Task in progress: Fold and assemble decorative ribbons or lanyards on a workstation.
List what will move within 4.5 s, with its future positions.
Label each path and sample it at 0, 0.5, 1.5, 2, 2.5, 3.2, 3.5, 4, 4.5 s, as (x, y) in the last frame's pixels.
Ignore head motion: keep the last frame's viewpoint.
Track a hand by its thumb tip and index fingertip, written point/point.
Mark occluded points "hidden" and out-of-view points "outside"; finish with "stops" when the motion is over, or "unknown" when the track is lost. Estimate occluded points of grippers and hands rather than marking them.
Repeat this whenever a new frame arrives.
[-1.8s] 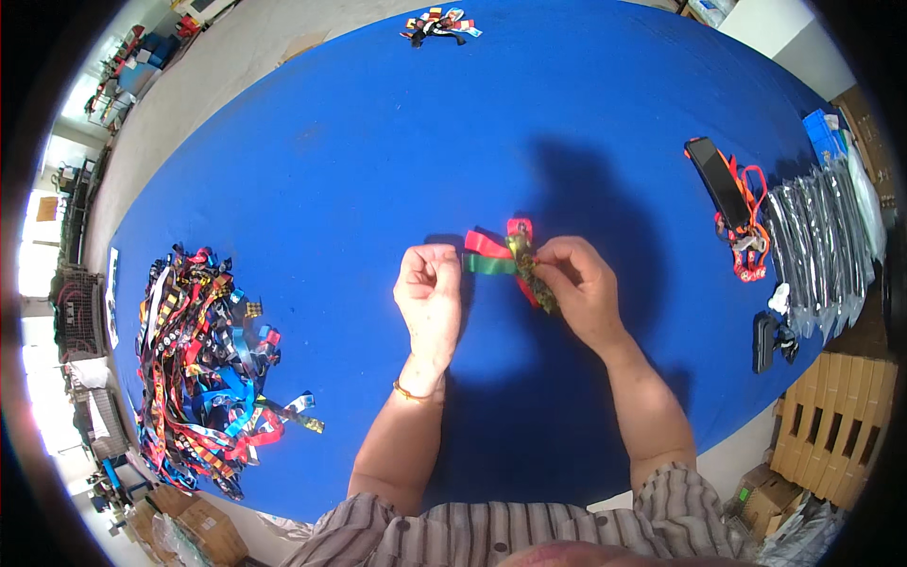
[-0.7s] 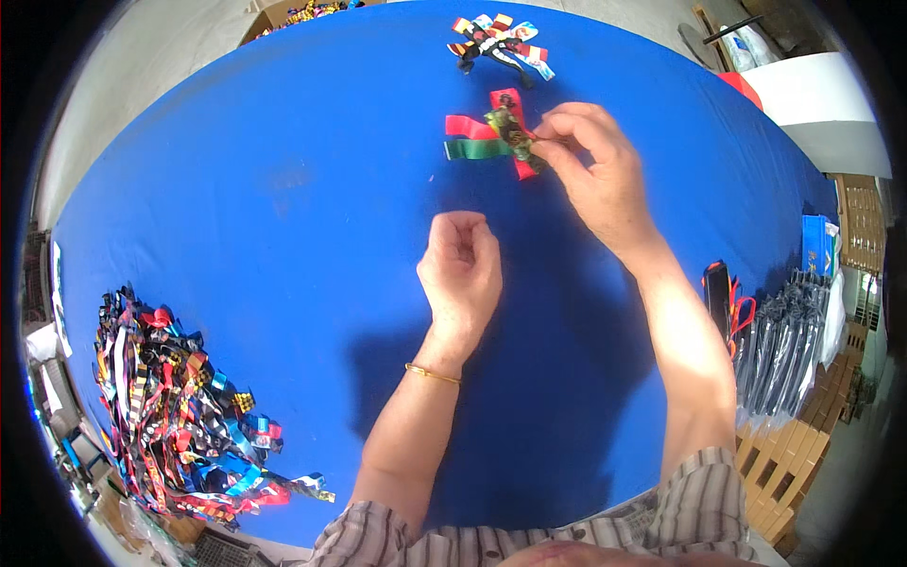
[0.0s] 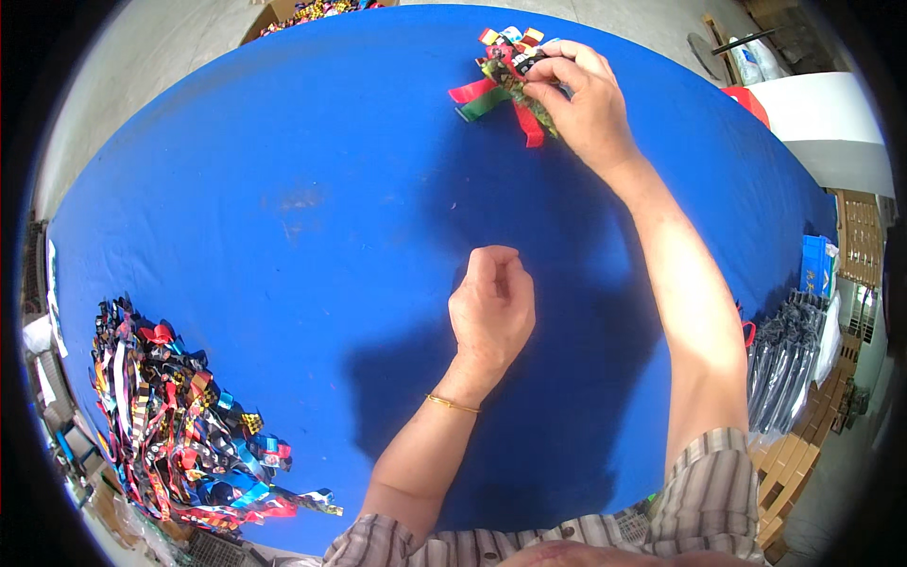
red, green and camouflage ribbon bow: (510, 88) (517, 82) (524, 74) (529, 83) stops
left hand: (512, 260)/(510, 257) (513, 261)/(513, 258) (513, 264)/(513, 259) (514, 263)/(514, 259) (513, 256)/(513, 254) (479, 230)/(482, 232) (500, 253)/(495, 255) (484, 369)/(481, 365) (406, 470)/(401, 463)
right hand: (532, 88)/(537, 76) (535, 78)/(538, 68) (545, 69)/(549, 56) (565, 117)/(561, 107) (563, 150)/(561, 134) (465, 471)/(462, 447) (463, 472)/(458, 453) (464, 467)/(449, 465) (469, 460)/(462, 448)

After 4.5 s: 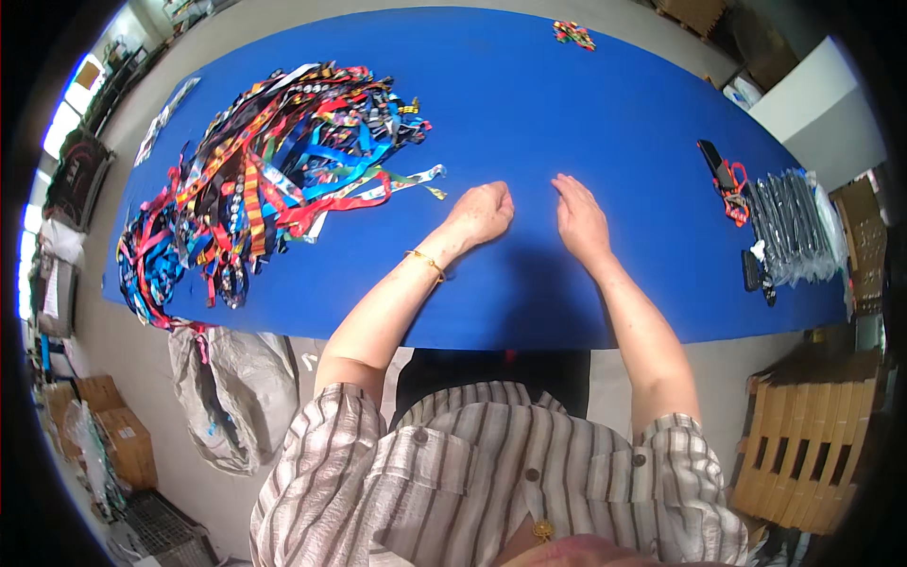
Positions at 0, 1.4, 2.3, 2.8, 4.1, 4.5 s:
left hand: (510, 202)/(503, 204) (507, 194)/(504, 198) (502, 192)/(499, 196) (490, 191)/(489, 193) (503, 203)/(502, 203) (519, 205)/(513, 207)
right hand: (564, 200)/(558, 182) (532, 218)/(518, 196) unknown

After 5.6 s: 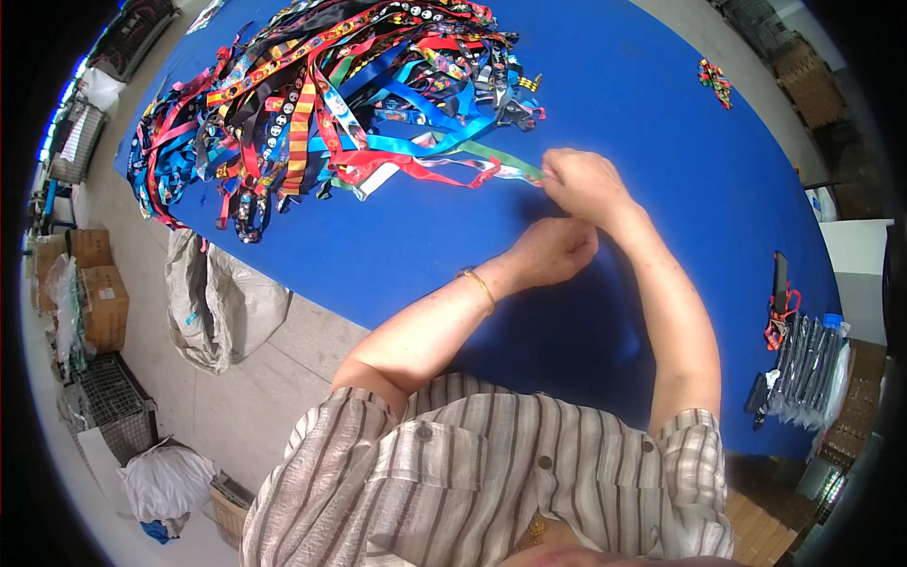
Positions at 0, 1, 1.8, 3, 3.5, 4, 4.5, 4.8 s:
blue ribbon with cartoon print: (411, 147) (413, 137) (604, 208) (678, 252) (673, 239) (649, 249) (642, 251) (639, 255)
left hand: (591, 247)/(584, 248) (592, 238)/(594, 235) (560, 193)/(565, 175) (636, 248)/(633, 248) (622, 242)/(622, 241) (621, 246)/(621, 244) (617, 249)/(621, 249) (621, 240)/(620, 246)
right hand: (550, 177)/(554, 174) (516, 145)/(523, 143) (641, 212)/(632, 228) (675, 255)/(653, 236) (666, 255)/(647, 223) (631, 259)/(624, 224) (620, 259)/(615, 223) (627, 261)/(625, 226)

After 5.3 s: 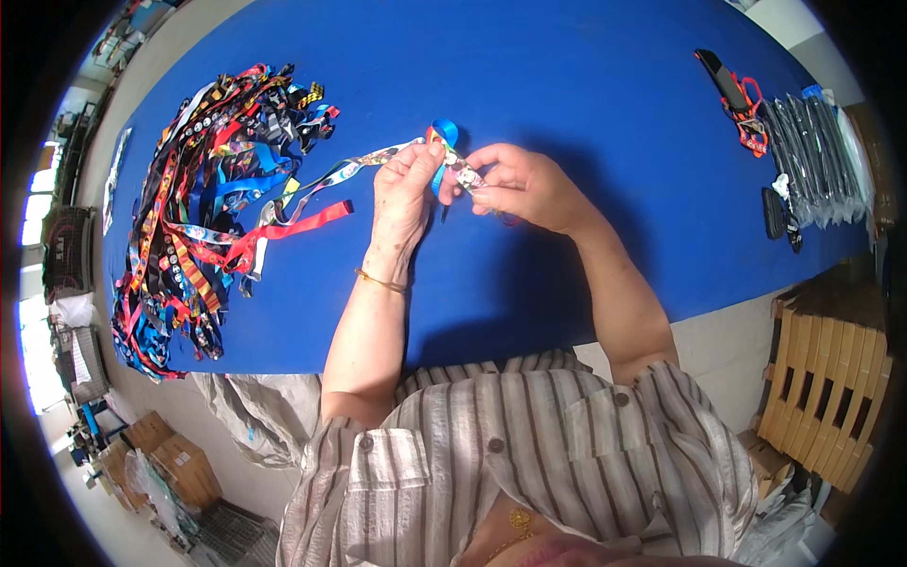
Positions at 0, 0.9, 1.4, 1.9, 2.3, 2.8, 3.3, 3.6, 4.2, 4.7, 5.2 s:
blue ribbon with cartoon print: (451, 156) (450, 164) (464, 174) (448, 169) (461, 171) (460, 170) (465, 172) (469, 162) (468, 155) stops
left hand: (435, 142)/(449, 153) (416, 140)/(435, 143) (437, 157)/(448, 166) (417, 150)/(427, 159) (440, 156)/(440, 165) (436, 156)/(443, 165) (440, 158)/(445, 168) (443, 151)/(452, 159) (441, 143)/(455, 149) (442, 143)/(457, 152) (444, 142)/(463, 155)
right hand: (480, 194)/(471, 173) (492, 163)/(478, 157) (486, 165)/(468, 159) (489, 165)/(486, 163) (485, 162)/(481, 166) (484, 169)/(474, 170) (483, 167)/(469, 174) (492, 153)/(486, 158) (507, 135)/(495, 139) (494, 145)/(480, 155) (489, 146)/(479, 154)

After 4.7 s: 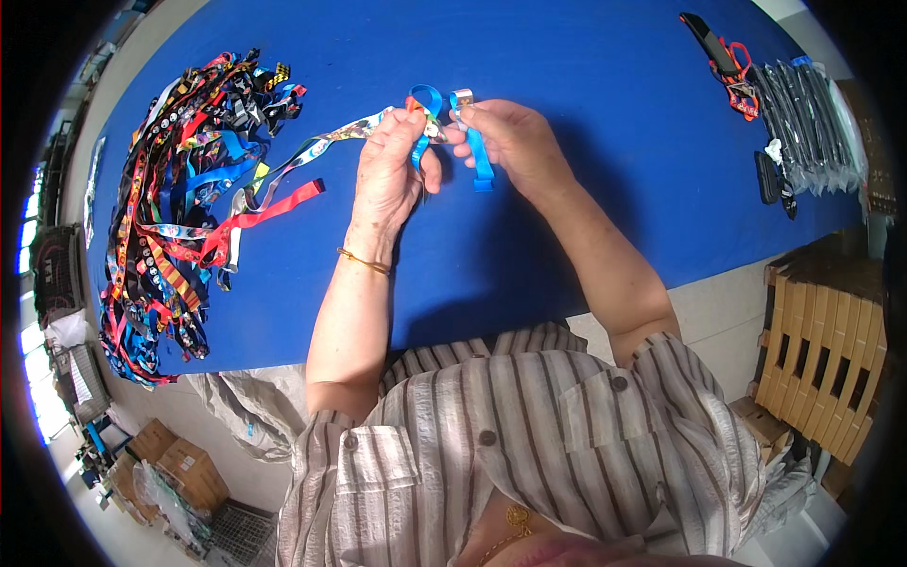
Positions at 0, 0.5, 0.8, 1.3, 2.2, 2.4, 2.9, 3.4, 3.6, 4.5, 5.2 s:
blue ribbon with cartoon print: (442, 125) (441, 121) (442, 124) (439, 128) (440, 130) (441, 124) (445, 129) (445, 128) (440, 128) (437, 143) (442, 135)
left hand: (413, 110)/(429, 119) (415, 109)/(437, 122) (415, 110)/(435, 119) (419, 111)/(433, 130) (421, 117)/(438, 127) (424, 122)/(439, 128) (432, 121)/(443, 112) (411, 111)/(421, 107) (398, 111)/(409, 107) (406, 113)/(415, 111) (419, 116)/(429, 122)
right hand: (469, 109)/(455, 121) (464, 111)/(453, 120) (458, 117)/(451, 126) (454, 130)/(452, 130) (459, 130)/(454, 127) (459, 130)/(453, 128) (461, 135)/(453, 132) (475, 104)/(467, 110) (471, 106)/(461, 115) (459, 120)/(453, 112) (461, 118)/(456, 116)

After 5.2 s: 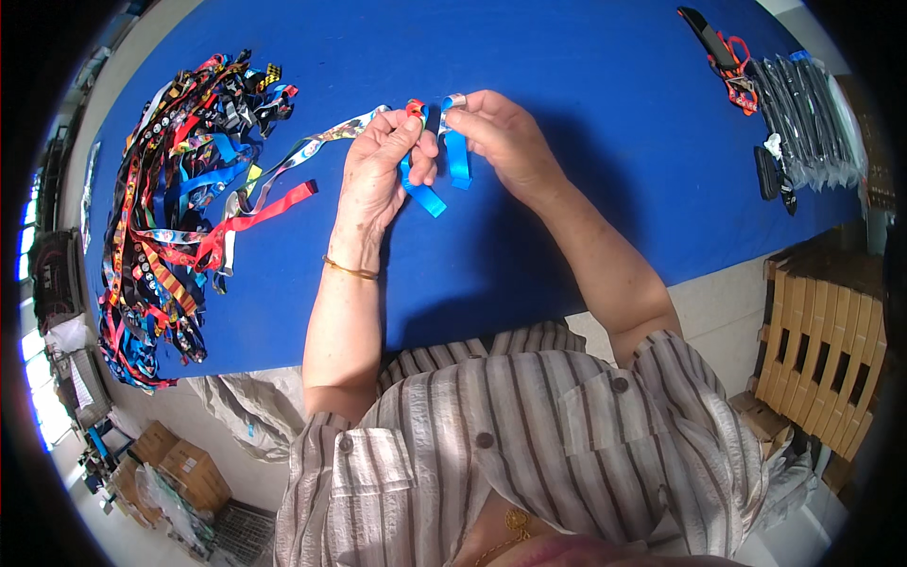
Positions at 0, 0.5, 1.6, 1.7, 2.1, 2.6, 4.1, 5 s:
left hand: (412, 115)/(422, 120) (418, 119)/(428, 127) (440, 126)/(444, 131) (439, 126)/(442, 129) (437, 127)/(443, 129) (397, 111)/(406, 108) (413, 121)/(410, 123) (448, 137)/(441, 137)
right hand: (454, 115)/(450, 113) (453, 118)/(451, 112) (455, 121)/(468, 117) (459, 119)/(469, 113) (458, 117)/(469, 115) (456, 113)/(456, 107) (452, 121)/(453, 107) (458, 121)/(458, 118)

